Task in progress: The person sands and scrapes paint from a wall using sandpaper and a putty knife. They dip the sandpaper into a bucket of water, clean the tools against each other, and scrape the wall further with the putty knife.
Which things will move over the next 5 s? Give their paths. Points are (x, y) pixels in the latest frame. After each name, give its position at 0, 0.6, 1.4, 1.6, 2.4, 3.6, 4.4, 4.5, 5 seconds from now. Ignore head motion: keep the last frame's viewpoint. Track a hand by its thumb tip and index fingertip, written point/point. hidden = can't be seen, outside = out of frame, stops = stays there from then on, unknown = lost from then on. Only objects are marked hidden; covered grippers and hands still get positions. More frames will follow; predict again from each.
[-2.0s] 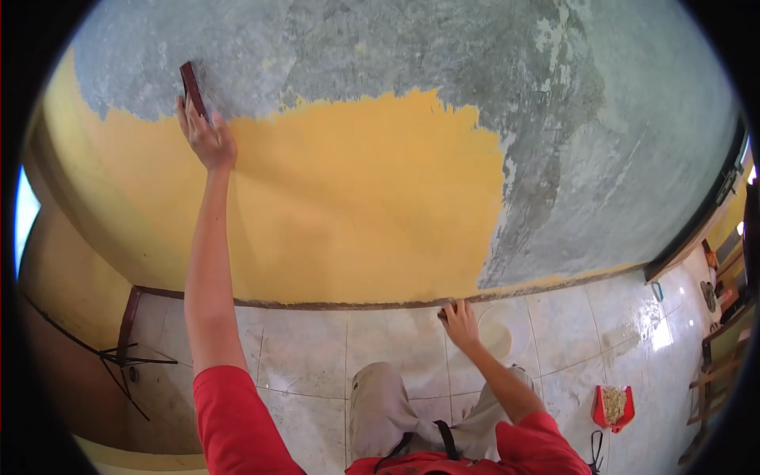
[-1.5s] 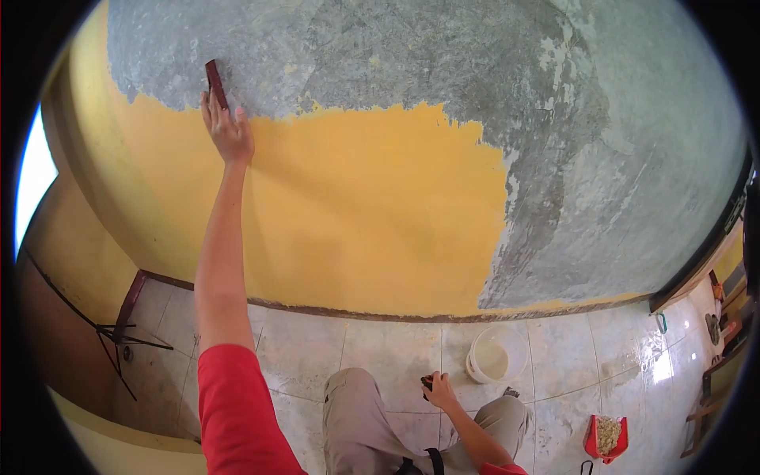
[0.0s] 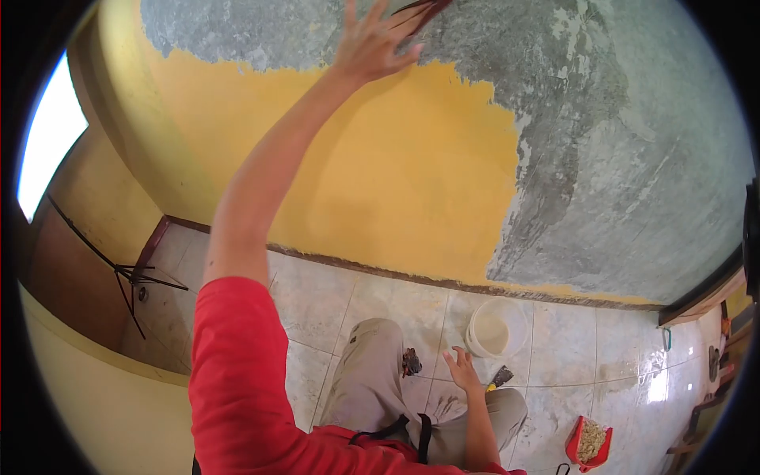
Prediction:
dark red folded sandpaper: (425, 13) (470, 27) (464, 54) (535, 53) (363, 23) (257, 29) stops
dark crumpled rag with orange patches: (411, 362) (411, 362) (411, 362) (411, 362) (411, 362) (490, 43) (606, 40) (572, 20) (523, 31)
left hand: (417, 48)/(425, 3) (452, 51)/(465, 11) (478, 108)/(476, 68) (531, 118)/(531, 70) (385, 24)/outside (283, 43)/(263, 30) stops
right hand: (445, 357)/(456, 348) (430, 349)/(439, 340) (437, 344)/(441, 345) (435, 345)/(438, 348) (428, 358)/(443, 353) (470, 46)/(492, 55) (591, 22)/(614, 36) outside/(575, 1) (528, 27)/(541, 23)

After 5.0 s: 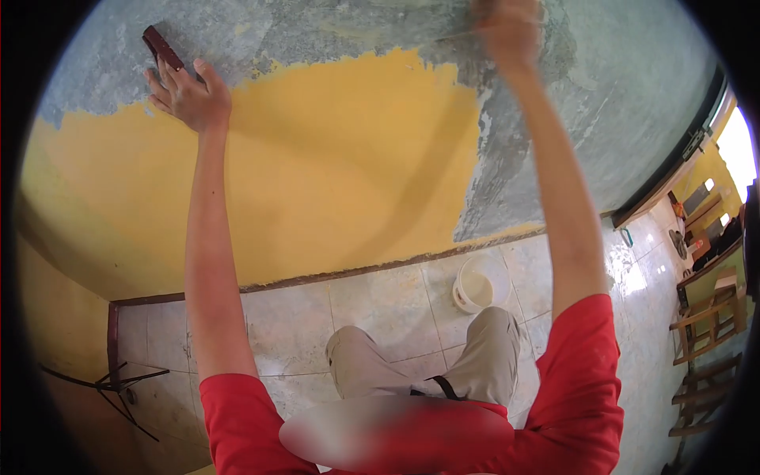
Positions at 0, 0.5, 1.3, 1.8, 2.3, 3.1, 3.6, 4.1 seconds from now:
dark red folded sandpaper: (163, 49) (164, 51) (164, 51) (165, 50) (169, 50) (164, 52) (166, 54) (439, 55)
dark crumpled rag with orange patches: (487, 9) (262, 67) (351, 58) (551, 91) (380, 111) (412, 263) (428, 315) (428, 315)
left hand: (203, 60)/(171, 51) (202, 60)/(170, 52) (193, 67)/(170, 54) (195, 65)/(168, 55) (197, 65)/(170, 50) (194, 65)/(168, 57) (207, 61)/(173, 55) (417, 74)/(407, 23)
right hand: (490, 5)/(504, 1) (264, 65)/(265, 55) (359, 62)/(369, 48) (542, 84)/(549, 81) (399, 103)/(397, 100) (414, 263)/(413, 252) (436, 342)/(433, 324) (442, 327)/(444, 319)

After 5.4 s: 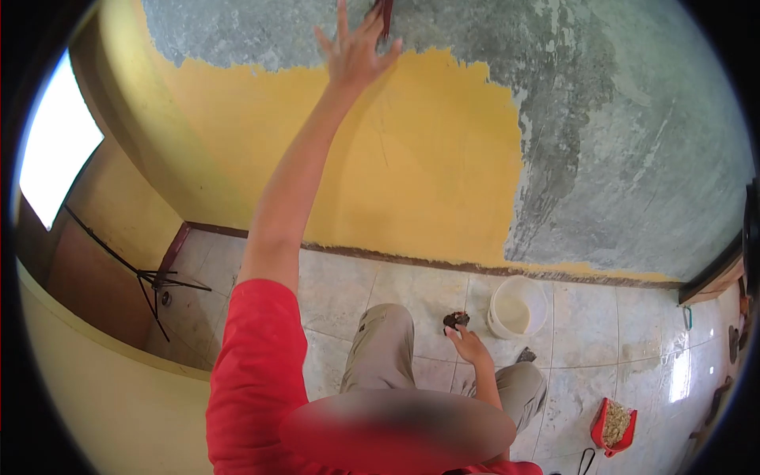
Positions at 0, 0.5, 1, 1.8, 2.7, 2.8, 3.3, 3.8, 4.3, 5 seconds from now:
dark red folded sandpaper: (382, 17) (414, 247) (429, 309) (219, 321) (214, 424) (217, 398) (239, 463) (202, 337) (315, 303) (348, 309)
left hand: (398, 47)/(386, 21) (417, 263)/(413, 253) (433, 319)/(432, 309) (206, 307)/(233, 325) (210, 421)/(222, 426) (219, 408)/(225, 408) (243, 473)/(246, 466) (213, 365)/(209, 334) (309, 337)/(312, 305) (353, 346)/(343, 309)
right hand: (449, 327)/(458, 326) (445, 338)/(454, 336) (445, 360)/(456, 357) (682, 404)/(648, 404) (613, 437)/(600, 436) (604, 450)/(596, 446) outside outside outside (497, 381)/(505, 382)

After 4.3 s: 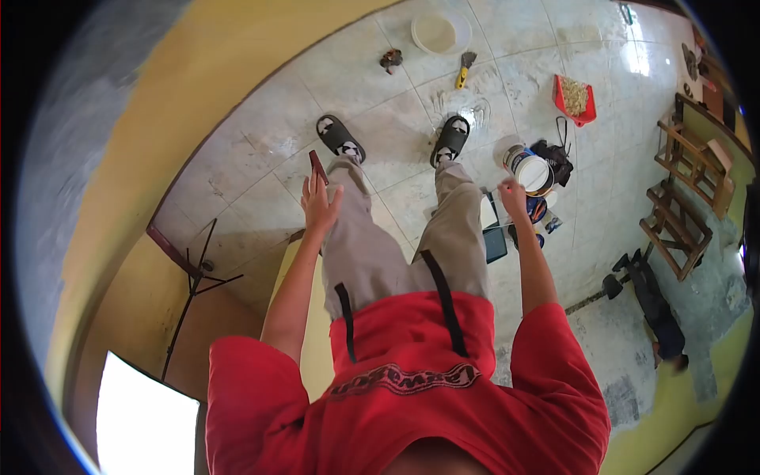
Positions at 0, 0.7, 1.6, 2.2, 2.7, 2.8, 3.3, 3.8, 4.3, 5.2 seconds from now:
dark red folded sandpaper: (318, 169) (338, 149) (365, 153) (345, 84) (488, 145) (462, 127) (438, 136) (385, 115) (401, 132) (438, 135)
putty knife with yellow handle: (464, 69) (464, 67) (468, 74) (495, 152) (506, 173) (508, 179) (521, 194) (529, 219) (549, 190) (504, 186)
left hand: (341, 190)/(317, 171) (366, 168)/(335, 152) (380, 173)/(363, 153) (376, 130)/(354, 87) (478, 202)/(459, 143) (470, 182)/(465, 128) (453, 185)/(453, 134) (311, 155)/(387, 110) (318, 157)/(394, 121) (390, 156)/(436, 122)
right hand: (496, 185)/(502, 181) (455, 85)/(462, 82) (473, 87)/(466, 94) (496, 149)/(490, 165) (509, 172)/(518, 154) (516, 179)/(525, 162) (537, 186)/(539, 169) (528, 207)/(533, 187) (549, 183)/(552, 172) (496, 185)/(506, 166)

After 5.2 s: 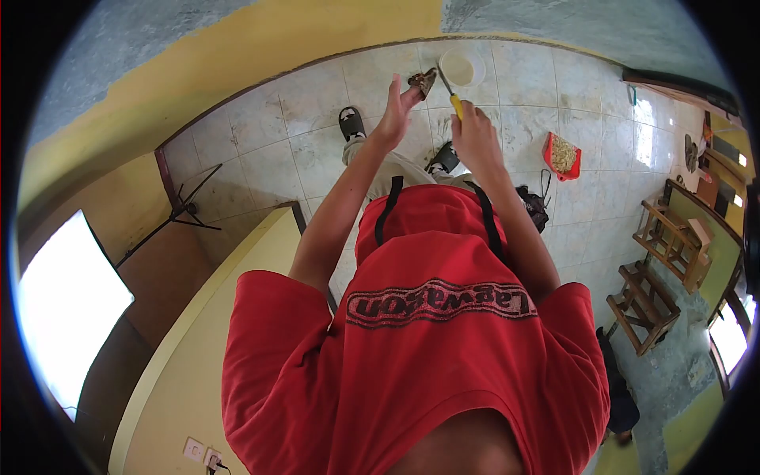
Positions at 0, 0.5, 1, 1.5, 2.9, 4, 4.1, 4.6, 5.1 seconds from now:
dark red folded sandpaper: (425, 83) (432, 75) (422, 72) (383, 104) hidden (457, 76) (454, 75) (457, 69) (448, 65)
putty knife with yellow handle: (452, 96) (439, 91) (470, 80) (503, 134) (448, 133) (445, 136) (444, 135) (443, 136) (435, 140)
left hand: (395, 75)/(428, 85) (377, 66)/(438, 72) (358, 66)/(419, 71) (379, 99)/(381, 112) (457, 66)/(454, 70) (456, 70)/(458, 74) (450, 69)/(455, 72) (453, 67)/(459, 72) (440, 58)/(441, 65)
right hand: (454, 116)/(463, 110) (448, 131)/(456, 97) (475, 119)/(475, 88) (505, 151)/(511, 134) (453, 142)/(453, 140) (448, 145)/(450, 141) (448, 144)/(449, 140) (446, 145)/(448, 140) (438, 150)/(439, 145)

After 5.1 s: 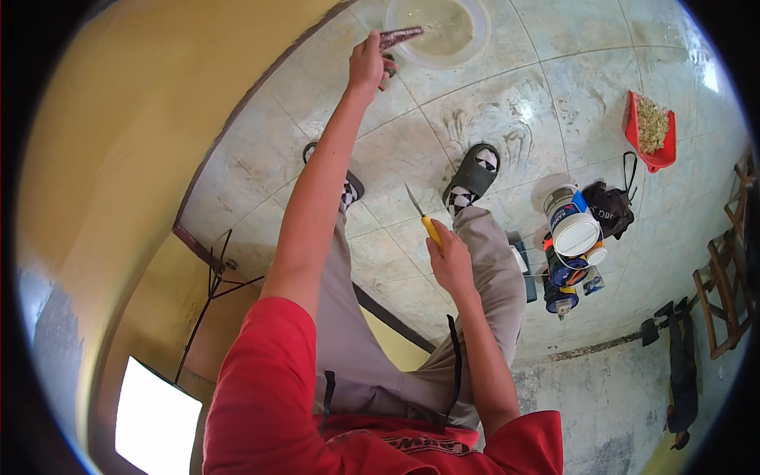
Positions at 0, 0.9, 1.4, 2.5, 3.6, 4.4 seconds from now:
dark red folded sandpaper: (400, 37) (328, 48) (305, 200) (145, 423) (147, 357) hidden
putty knife with yellow handle: (424, 216) (413, 221) (433, 225) hidden (601, 343) (172, 403)
left hand: (373, 32)/(388, 43) (308, 51)/(318, 55) (293, 205)/(296, 205) (121, 427)/(144, 419) (143, 366)/(140, 343) unknown
right hand: (430, 240)/(434, 220) (419, 244)/(424, 226) (436, 245)/(436, 229) (107, 448)/(97, 411) (553, 353)/(552, 323) (204, 436)/(221, 415)

